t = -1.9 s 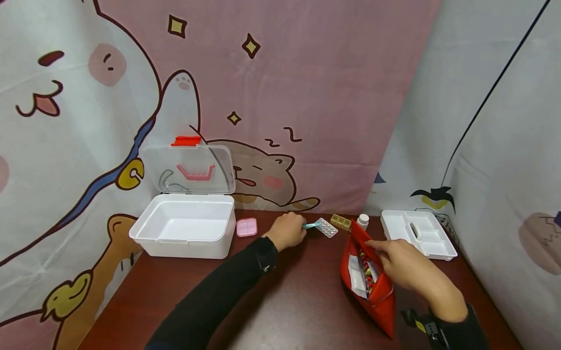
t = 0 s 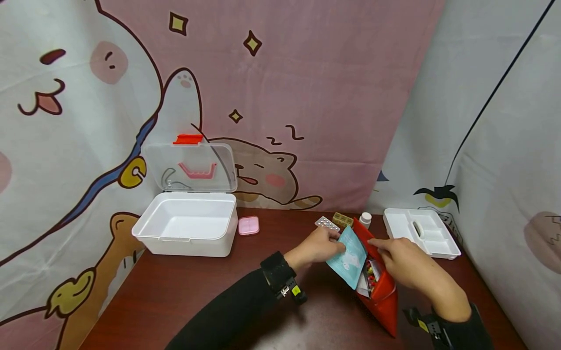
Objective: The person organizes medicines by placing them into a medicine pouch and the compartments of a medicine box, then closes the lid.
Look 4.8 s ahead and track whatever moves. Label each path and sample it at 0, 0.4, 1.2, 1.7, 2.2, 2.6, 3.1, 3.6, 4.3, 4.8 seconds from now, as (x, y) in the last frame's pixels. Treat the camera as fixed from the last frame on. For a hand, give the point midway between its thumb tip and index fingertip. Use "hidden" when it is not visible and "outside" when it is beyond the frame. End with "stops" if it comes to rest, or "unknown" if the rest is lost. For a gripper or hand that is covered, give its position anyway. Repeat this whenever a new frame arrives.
light blue flat packet: (347, 258) (357, 260) (369, 267) stops
silver pill blister pack: (327, 225) (327, 225) (327, 225) (327, 225) (327, 225) (327, 225) (327, 225) (334, 230) (326, 236) (320, 241)
left hand: (349, 248) (357, 251) (372, 263) (370, 265) (371, 269) (353, 247) (335, 222) (335, 233) (322, 237) (325, 239)

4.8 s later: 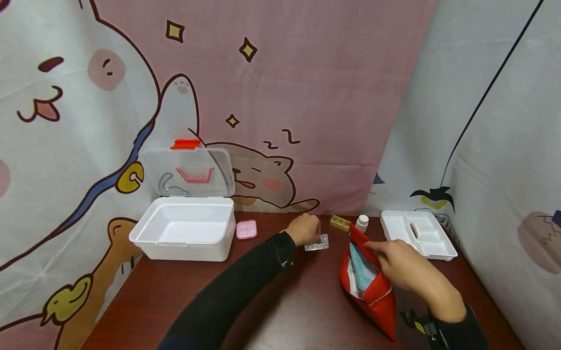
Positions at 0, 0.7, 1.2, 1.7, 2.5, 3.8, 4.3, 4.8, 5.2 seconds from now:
silver pill blister pack: (317, 243) (331, 237) (341, 241) (350, 258) (368, 271) stops
left hand: (322, 241) (336, 233) (343, 236) (352, 251) (366, 260) (353, 242) (355, 227) stops
right hand: (373, 252) (373, 252) (374, 252) (373, 252) (374, 251) (374, 251) (374, 251) (374, 253) (370, 263)

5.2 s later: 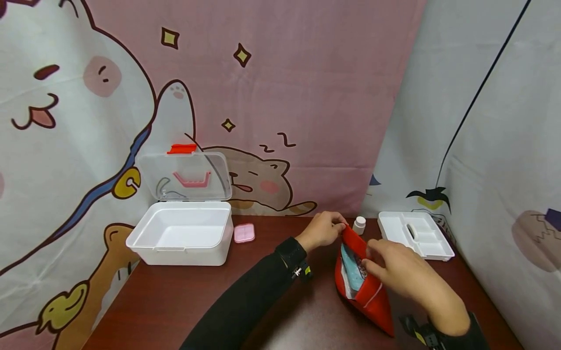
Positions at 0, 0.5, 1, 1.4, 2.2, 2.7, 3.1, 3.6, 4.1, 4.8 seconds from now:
red zippered medicine pouch: (366, 283) (356, 271) (356, 269) (354, 266) (350, 257) stops
left hand: (349, 227) (350, 227) (350, 227) (348, 222) (347, 207) (347, 206) (341, 204) (340, 217) stops
right hand: (366, 265) (352, 297) (363, 296) (368, 301) (366, 270) (354, 213) (348, 215) (351, 214) (349, 212) (346, 212)

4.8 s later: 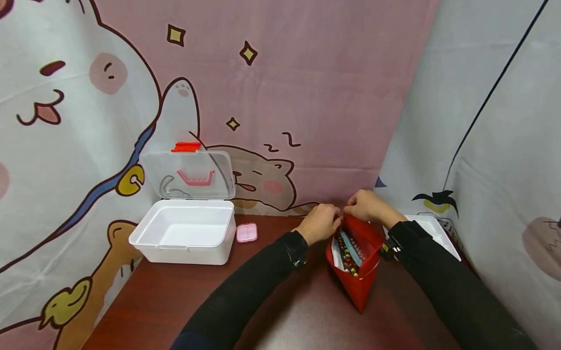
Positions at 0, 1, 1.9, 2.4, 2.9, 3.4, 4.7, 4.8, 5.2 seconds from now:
red zippered medicine pouch: (358, 260) (363, 259) (366, 256) (365, 251) (361, 245) (363, 253) (354, 253) stops
left hand: (344, 220) (347, 224) (355, 251) (365, 272) (377, 288) (352, 232) (350, 206) (350, 207) (327, 210)
right hand: (351, 214) (353, 211) (361, 208) (361, 207) (361, 207) (360, 225) (367, 260) (367, 266) (378, 262)

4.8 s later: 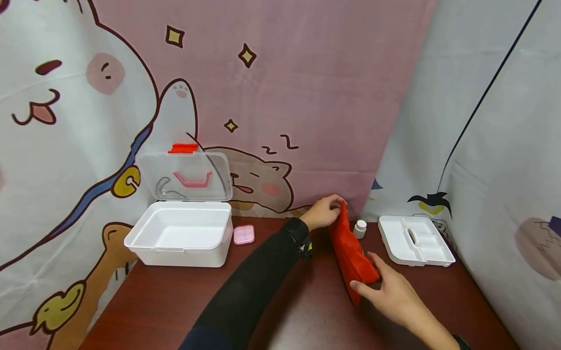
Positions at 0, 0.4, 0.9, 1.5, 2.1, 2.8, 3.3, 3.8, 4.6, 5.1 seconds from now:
red zippered medicine pouch: (352, 256) (349, 253) (323, 246) (322, 247) (300, 233) (219, 217) (185, 221) (180, 224) (181, 228) (180, 230)
left hand: (347, 208) (325, 212) (288, 225) (294, 247) (269, 228) (186, 211) (148, 217) (148, 220) (157, 227) unknown
right hand: (364, 267) (375, 263) (357, 239) (352, 250) (330, 234) (253, 217) (222, 216) (214, 221) (203, 236) unknown

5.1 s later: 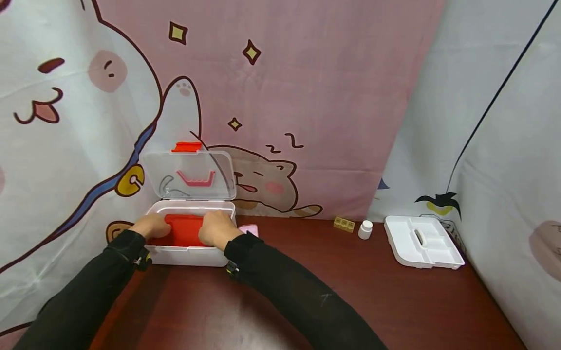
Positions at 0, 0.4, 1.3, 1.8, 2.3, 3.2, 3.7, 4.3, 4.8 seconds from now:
white compartment tray: (422, 241) (422, 241) (422, 241) (422, 241) (422, 241) (423, 242) (422, 241) (431, 236) (384, 227)

